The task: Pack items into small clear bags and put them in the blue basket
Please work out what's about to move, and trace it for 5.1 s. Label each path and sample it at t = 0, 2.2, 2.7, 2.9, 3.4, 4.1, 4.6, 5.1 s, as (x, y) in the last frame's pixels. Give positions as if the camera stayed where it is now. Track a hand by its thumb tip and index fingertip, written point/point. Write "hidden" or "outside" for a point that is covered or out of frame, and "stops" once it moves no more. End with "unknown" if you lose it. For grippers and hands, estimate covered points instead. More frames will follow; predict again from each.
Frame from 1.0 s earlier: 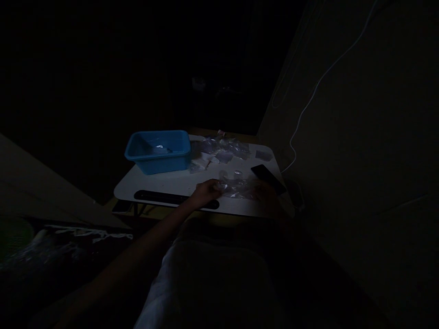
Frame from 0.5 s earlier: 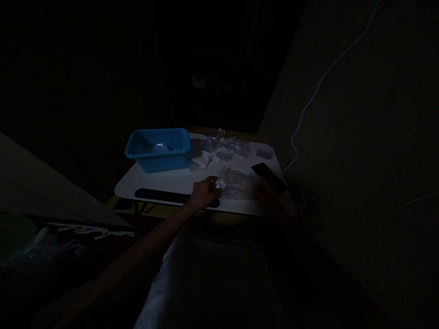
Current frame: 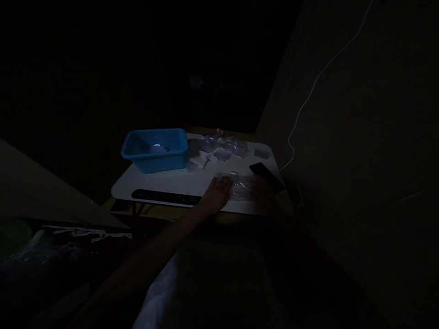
clear plastic bag: (237, 186) (235, 185) (236, 184) (235, 184) (230, 184) stops
left hand: (231, 193)/(232, 183) (220, 188)/(220, 177) (220, 187)/(220, 177) (221, 187)/(220, 175) (223, 188)/(219, 175) (225, 194)/(218, 175) stops

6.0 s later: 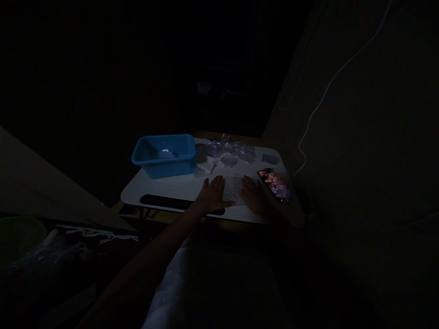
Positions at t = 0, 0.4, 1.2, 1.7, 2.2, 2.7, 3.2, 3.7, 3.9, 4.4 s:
left hand: (234, 202)/(225, 180) (232, 201)/(224, 180) (240, 194)/(238, 183) (233, 191)/(227, 178) (234, 190)/(229, 178) (236, 208)/(237, 201) (243, 197)/(241, 196) (229, 171)/(228, 174) (226, 173)/(223, 176) (225, 184)/(222, 188)
right hand: (240, 190)/(239, 181) (244, 193)/(244, 183) (244, 193)/(244, 183) (247, 191)/(244, 183) (244, 187)/(243, 177) (252, 202)/(246, 201) (252, 196)/(249, 195) unknown

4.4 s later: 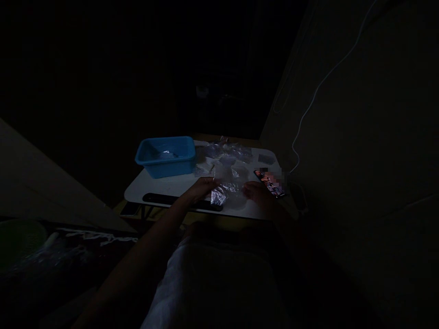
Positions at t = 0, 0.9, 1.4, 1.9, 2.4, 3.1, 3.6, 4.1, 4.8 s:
clear plastic bag: (230, 186) (232, 185) (233, 192) (235, 189) (238, 188) (232, 189) (233, 189) (234, 188) (232, 183)
left hand: (223, 183)/(221, 187) (219, 185)/(222, 185) (217, 185)/(222, 184) (221, 189)/(226, 183) (221, 194)/(227, 183) (224, 192)/(226, 182) (223, 192)/(226, 183) (224, 192)/(227, 181) (222, 179)/(219, 181)

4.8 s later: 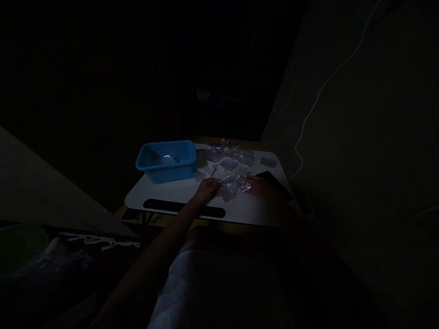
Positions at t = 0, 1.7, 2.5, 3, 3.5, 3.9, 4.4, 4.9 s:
left hand: (223, 183)/(221, 185) (225, 191)/(223, 192) (228, 193)/(227, 183) (227, 197)/(233, 188) (226, 191)/(227, 182) (228, 196)/(227, 192) (230, 199)/(227, 188) (228, 197)/(229, 191)

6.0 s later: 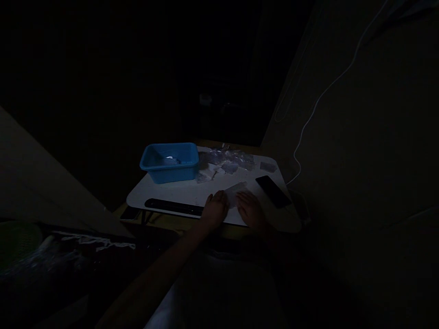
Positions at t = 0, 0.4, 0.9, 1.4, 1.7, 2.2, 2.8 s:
left hand: (226, 203)/(226, 195) (226, 205)/(227, 195) (226, 206)/(226, 196) (227, 206)/(226, 197) (227, 206)/(227, 197) (226, 206)/(225, 198) (225, 192)/(224, 187)
right hand: (238, 205)/(231, 197) (227, 203)/(223, 193) (237, 195)/(235, 187) (240, 191)/(241, 182) (246, 197)/(243, 187) (250, 202)/(244, 197) (249, 200)/(243, 193)

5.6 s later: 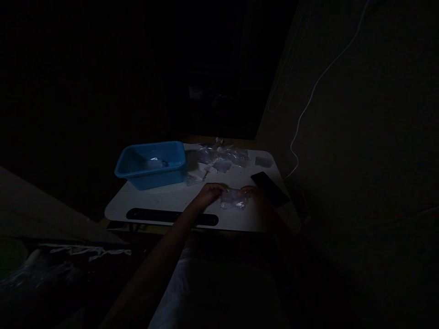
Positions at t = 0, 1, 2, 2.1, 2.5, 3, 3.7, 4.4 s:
clear plastic bag: (234, 198) (235, 196) (229, 193) (229, 193) (228, 194) (230, 194) (233, 195) (226, 193)
left hand: (224, 192)/(226, 194) (225, 197)/(228, 190) stops
right hand: (246, 192)/(240, 194) (247, 192)/(242, 182) (224, 204)/(222, 191) (224, 204)/(222, 192) (225, 202)/(226, 190) (230, 198)/(235, 187) (237, 194)/(234, 187) (228, 201)/(225, 189)

